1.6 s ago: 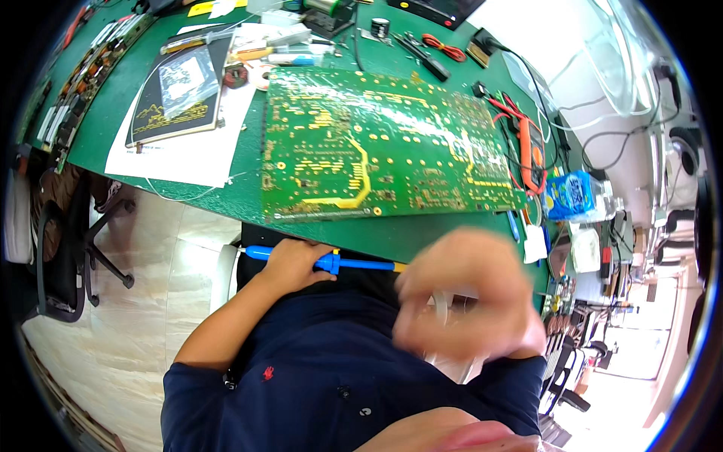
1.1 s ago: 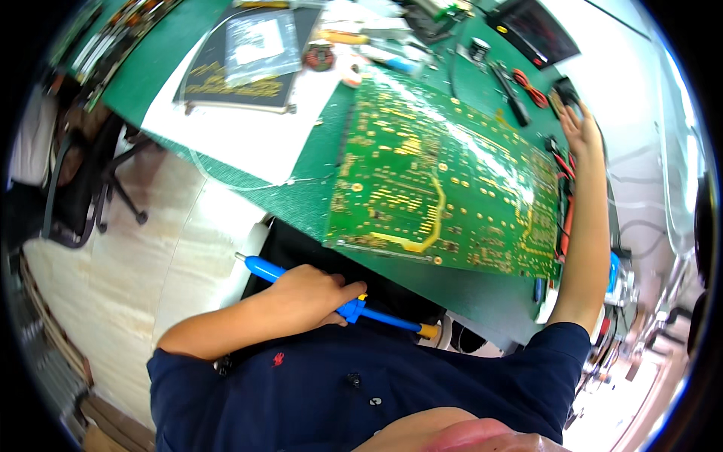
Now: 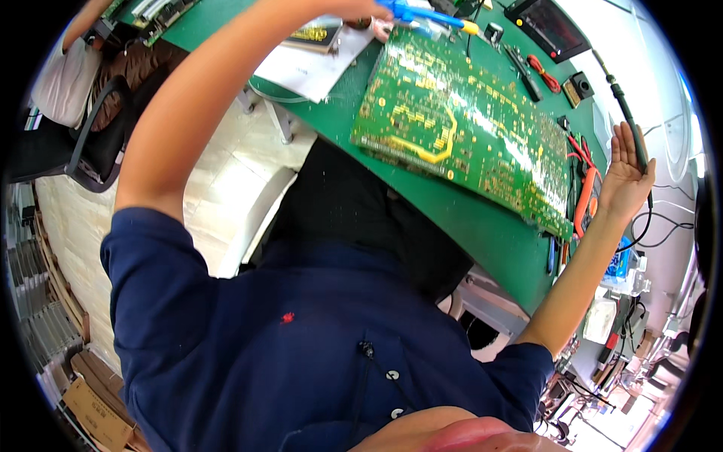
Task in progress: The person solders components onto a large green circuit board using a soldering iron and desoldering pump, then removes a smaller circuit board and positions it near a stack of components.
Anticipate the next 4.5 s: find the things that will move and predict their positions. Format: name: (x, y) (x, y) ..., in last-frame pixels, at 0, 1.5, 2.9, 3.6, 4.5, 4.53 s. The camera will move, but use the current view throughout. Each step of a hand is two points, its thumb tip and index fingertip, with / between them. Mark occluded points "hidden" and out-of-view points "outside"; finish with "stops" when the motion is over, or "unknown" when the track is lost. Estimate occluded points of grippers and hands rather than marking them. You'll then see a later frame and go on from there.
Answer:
soldering iron: (621, 102) (567, 163) (502, 201) stops
thin silver solder wire: (282, 101) (399, 133) (407, 164) stops
left hand: (367, 7)/outside (379, 132)/(401, 119) (378, 152)/(394, 139) (381, 154)/(392, 141) (387, 158)/(395, 142) (386, 157)/(395, 142)
right hand: (652, 149)/(631, 114) (591, 197)/(582, 166) (531, 241)/(531, 209) (523, 244)/(526, 212) stops

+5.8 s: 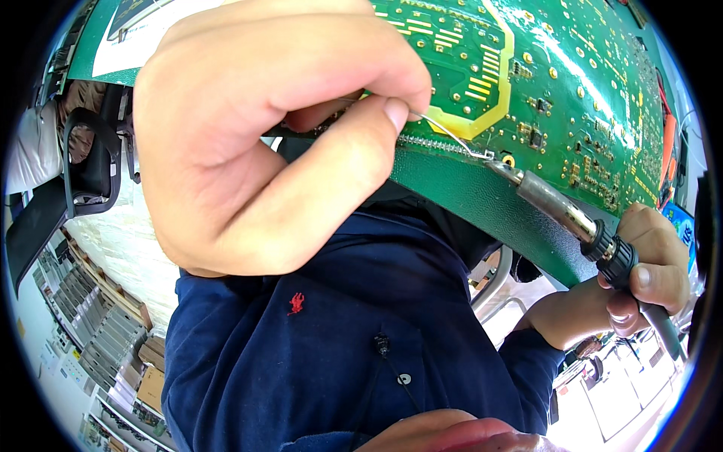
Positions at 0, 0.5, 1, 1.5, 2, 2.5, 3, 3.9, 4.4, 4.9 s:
thin silver solder wire: (429, 120) (432, 121) (432, 119) (434, 119) (442, 119) (432, 90) (422, 89) (422, 11) (433, 13) (432, 13)
left hand: (361, 124)/(406, 87) (385, 125)/(433, 95) (355, 122)/(397, 86) (357, 119)/(400, 89) (362, 116)/(405, 86) (344, 84)/(393, 56) (340, 86)/(385, 50) (362, 84)/(379, 66) (371, 80)/(387, 68) (372, 74)/(385, 66)
right hand: (605, 327)/(634, 273) (605, 325)/(631, 274) (604, 327)/(630, 277) (606, 327)/(631, 278) (604, 325)/(632, 273) (609, 326)/(638, 272) (621, 329)/(637, 289) (629, 320)/(644, 284) (621, 323)/(636, 292) (620, 325)/(641, 293)

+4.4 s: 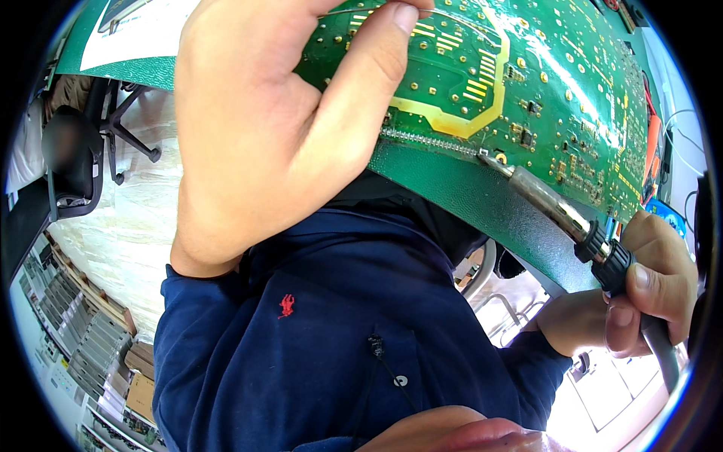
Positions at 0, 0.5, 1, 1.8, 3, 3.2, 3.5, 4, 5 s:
soldering iron: (598, 246) (599, 246) (597, 247) (599, 253) (598, 239) (599, 239) (590, 223) stops
thin silver solder wire: (441, 14) (440, 14) (425, 1) hidden (224, 4) (224, 4) (224, 4) hidden hidden
left hand: (370, 77)/(387, 65) (372, 70)/(384, 63) (343, 41)/(353, 37) outside unknown
right hand: (613, 310)/(627, 280) (613, 312)/(632, 280) (610, 310)/(626, 284) (599, 284)/(628, 271) (605, 266)/(621, 241) (609, 271)/(625, 237) (605, 256)/(621, 222) (607, 264)/(625, 237) (609, 260)/(628, 228)

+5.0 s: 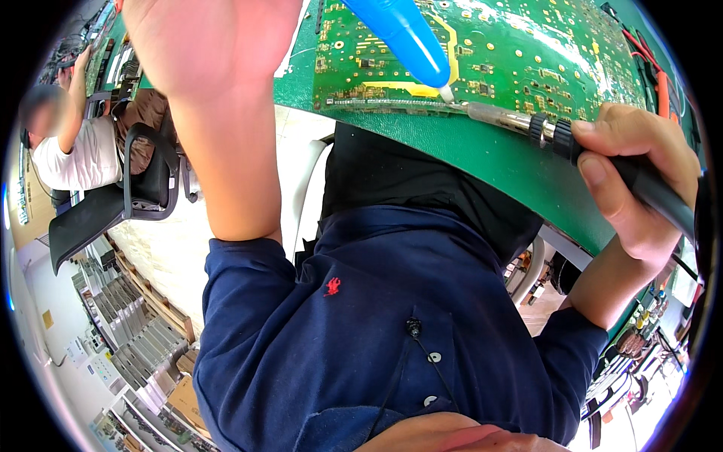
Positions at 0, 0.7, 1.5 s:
blue desoldering pump: (390, 23) (417, 29) (423, 29)

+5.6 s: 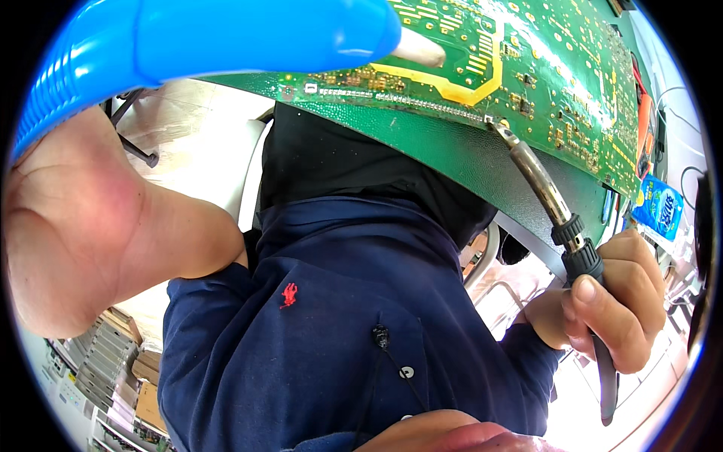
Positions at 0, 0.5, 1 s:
soldering iron: (571, 237) (613, 240) (648, 196)
right hand: (563, 291)/(591, 283) (584, 297)/(621, 283) (646, 324)/(674, 219)

